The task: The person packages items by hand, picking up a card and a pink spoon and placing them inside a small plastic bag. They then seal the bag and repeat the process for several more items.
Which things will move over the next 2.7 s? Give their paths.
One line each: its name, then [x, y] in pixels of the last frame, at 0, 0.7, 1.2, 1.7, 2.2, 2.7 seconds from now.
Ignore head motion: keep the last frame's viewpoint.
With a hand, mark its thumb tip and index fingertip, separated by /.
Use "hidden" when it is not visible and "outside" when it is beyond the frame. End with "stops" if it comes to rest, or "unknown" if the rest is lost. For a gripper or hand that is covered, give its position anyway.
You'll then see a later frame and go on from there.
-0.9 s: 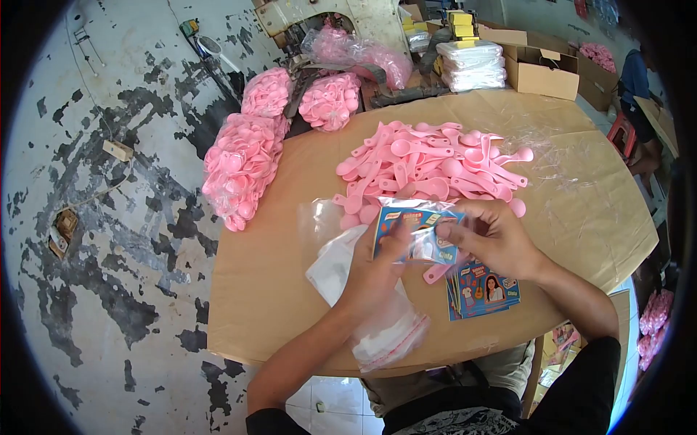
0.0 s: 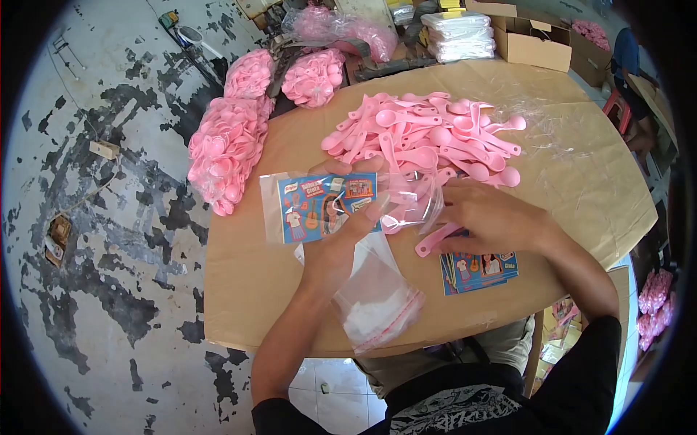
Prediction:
small clear plastic bag: [343, 206] [320, 196] [324, 197] [326, 197] [329, 196] [377, 203]
blue printed card: [329, 207] [306, 198] [312, 200] [314, 198] [318, 197] [363, 205]
pink plastic spoon: hidden hidden hidden [462, 197] [448, 177] [398, 202]
left hand: [381, 206]/[347, 168] [339, 186]/[320, 153] [350, 191]/[328, 156] [347, 190]/[329, 156] [351, 187]/[332, 152] [412, 201]/[390, 161]
right hand: [442, 243]/[435, 228] [459, 190]/[454, 174] [462, 212]/[463, 188] [476, 180]/[470, 182] [465, 152]/[461, 159] [440, 189]/[430, 173]

